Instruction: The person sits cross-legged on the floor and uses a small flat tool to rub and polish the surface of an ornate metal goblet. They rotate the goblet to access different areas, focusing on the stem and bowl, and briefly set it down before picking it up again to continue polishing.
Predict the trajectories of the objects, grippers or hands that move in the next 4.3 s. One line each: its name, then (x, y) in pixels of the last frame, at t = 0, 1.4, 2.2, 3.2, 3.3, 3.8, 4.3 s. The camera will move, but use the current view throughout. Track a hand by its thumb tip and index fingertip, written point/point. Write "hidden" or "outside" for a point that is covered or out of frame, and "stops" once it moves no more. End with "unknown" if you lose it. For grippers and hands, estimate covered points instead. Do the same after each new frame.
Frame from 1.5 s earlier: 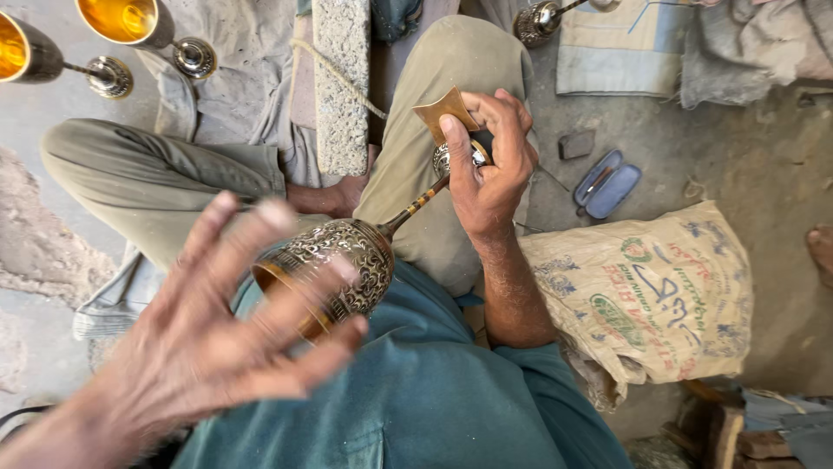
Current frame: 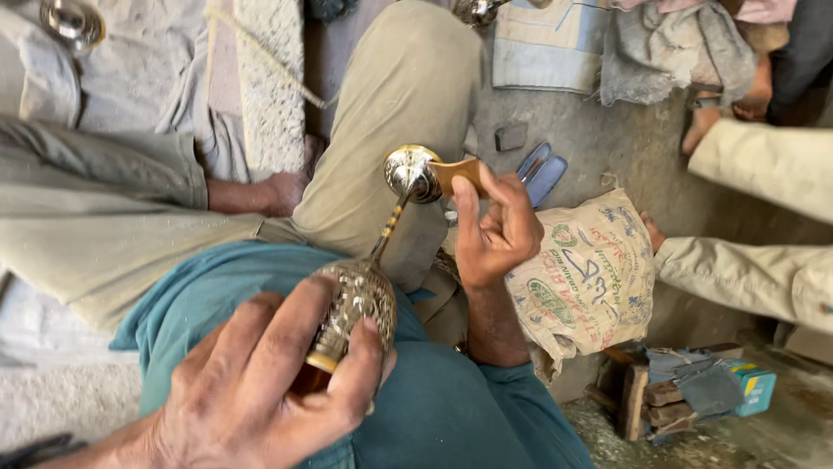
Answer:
ornate metal goblet with gold-banded stem: (364, 280) (392, 291) (402, 294) (392, 298) (393, 301) (348, 295) (315, 237)
small flat brown polishing tool: (457, 176) (450, 180) (453, 178) (432, 167) (444, 177) (396, 199) (410, 143)
left hand: (349, 324)/(367, 321) (356, 396)/(418, 359) (360, 384)/(414, 368) (346, 351)/(416, 341) (338, 352)/(399, 344) (247, 360)/(339, 369) (289, 330)/(310, 339)
right hand: (475, 186)/(496, 175) (467, 189)/(487, 172) (464, 185)/(477, 164) (442, 174)/(451, 148) (468, 170)/(477, 151) (403, 198)/(413, 182) (428, 153)/(443, 135)

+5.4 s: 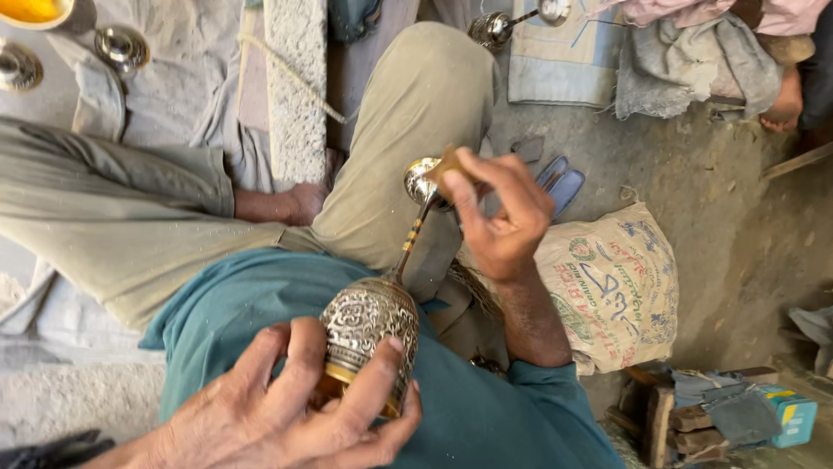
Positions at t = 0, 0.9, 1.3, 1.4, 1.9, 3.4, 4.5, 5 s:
ornate metal goblet with gold-banded stem: (388, 287) (402, 299) (397, 301) (402, 291) (333, 264) (372, 285) (370, 278) (403, 297)
small flat brown polishing tool: (449, 169) (452, 163) (430, 163) (429, 157) (429, 168) (474, 184) hidden hidden
left hand: (329, 394)/(405, 392) (342, 372)/(424, 368) (363, 382)/(414, 361) (359, 384)/(420, 361) (291, 351)/(309, 325) (356, 347)/(385, 345) (348, 374)/(375, 342) (356, 349)/(414, 346)
right hand: (468, 178)/(482, 162) (472, 164)/(482, 144) (437, 155)/(443, 133) (430, 171)/(431, 147) (440, 179)/(451, 156) (492, 178)/(506, 168) (463, 231)/(448, 199) (467, 210)/(423, 176)

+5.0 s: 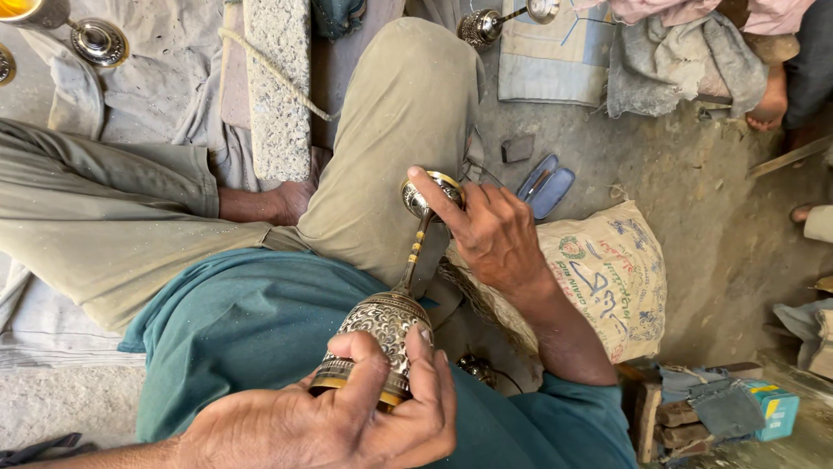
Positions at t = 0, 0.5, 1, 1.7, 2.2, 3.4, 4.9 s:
ornate metal goblet with gold-banded stem: (400, 293) (403, 301) (401, 299) (404, 306) (405, 294) (329, 244) (335, 269)
small flat brown polishing tool: hidden hidden (465, 198) (483, 209) (542, 214) hidden (492, 203)
left hand: (351, 346)/(410, 343) (371, 358)/(421, 350) (361, 360)/(414, 353) (375, 352)/(429, 360) (356, 365)/(420, 361) (321, 303)/(245, 231) (264, 322)/(263, 257)
right hand: (460, 207)/(418, 171) (488, 217)/(465, 184) (473, 213)/(488, 198) (503, 219)/(518, 202) (541, 204)/(577, 188) (469, 221)/(434, 225) (491, 223)/(517, 209)

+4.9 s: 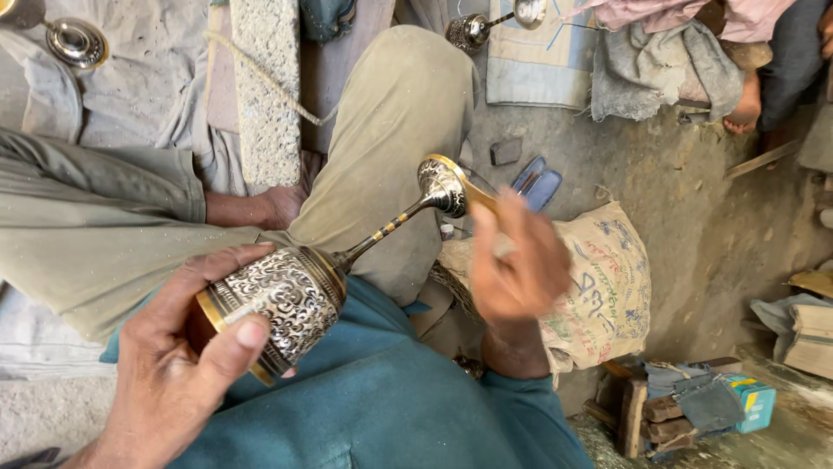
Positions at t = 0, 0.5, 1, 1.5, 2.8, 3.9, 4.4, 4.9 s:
ornate metal goblet with gold-banded stem: (328, 268) (335, 270) (335, 260) (329, 258) (394, 220) (415, 222) (395, 252) (424, 220)
small flat brown polishing tool: (482, 199) (456, 199) hidden hidden (409, 242) (399, 258) (407, 254) (413, 265)
left hand: (258, 323)/(257, 259) (274, 322)/(265, 255) (258, 317)/(265, 255) (227, 287)/(266, 246) (367, 309)/(338, 222) (346, 296)/(378, 258) (343, 303)/(361, 240) (365, 306)/(391, 281)
right hand: (482, 219)/(506, 205) (455, 210)/(475, 195) (480, 207)/(471, 183) (446, 206)/(437, 205) (425, 248)/(431, 217) (417, 275)/(423, 247) (420, 260)/(426, 238) (435, 271)/(429, 250)

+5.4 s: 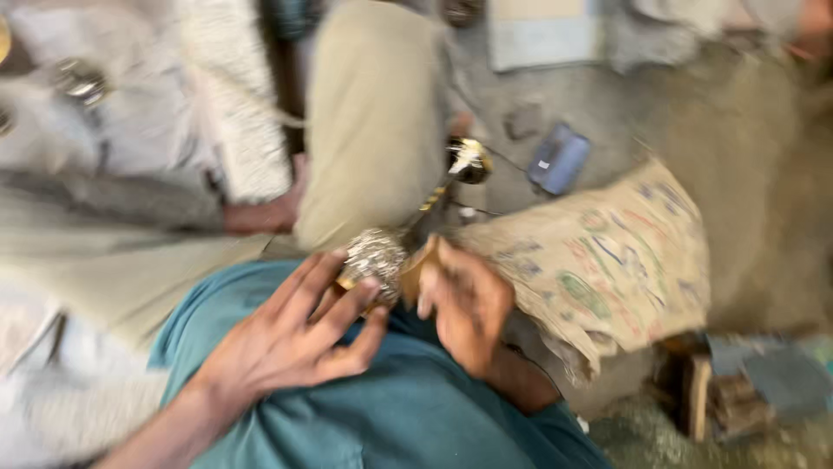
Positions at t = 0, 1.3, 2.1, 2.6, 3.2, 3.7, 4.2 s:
ornate metal goblet with gold-banded stem: (401, 240) (396, 262) (395, 250) (408, 221) (400, 245) (386, 229) (391, 214)
small flat brown polishing tool: (418, 271) (381, 227) (413, 236) (398, 273) (364, 317) (406, 264) (402, 237)
left hand: (345, 315)/(381, 306) (371, 345)/(382, 332) (353, 303)/(359, 275) (366, 311)/(342, 251) (327, 242)/(330, 235) (317, 251)/(337, 217) (329, 259)/(336, 209)
right hand: (436, 260)/(442, 228) (376, 233)/(361, 208) (429, 254)/(429, 231) (423, 290)/(433, 267) (364, 312)/(380, 296) (427, 255)/(430, 236) (415, 254)/(426, 226)

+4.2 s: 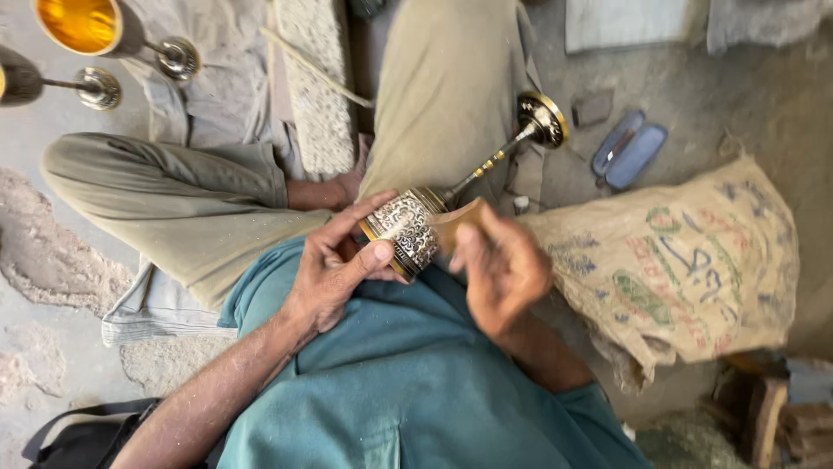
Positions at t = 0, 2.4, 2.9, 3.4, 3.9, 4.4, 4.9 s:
ornate metal goblet with gold-banded stem: (446, 199) outside outside outside outside (408, 132) (369, 152)
small flat brown polishing tool: (457, 224) hidden hidden hidden hidden (502, 186) (347, 213)
dark ornate metal goblet: hidden outside outside outside (533, 7) stops
left hand: (384, 241)/(392, 192) outside outside outside outside (311, 164)/(337, 155) (275, 216)/(324, 189)
right hand: (469, 242)/(482, 213) outside outside (528, 8)/(540, 10) (539, 159)/(534, 138) (503, 174)/(510, 142) (383, 210)/(395, 190)

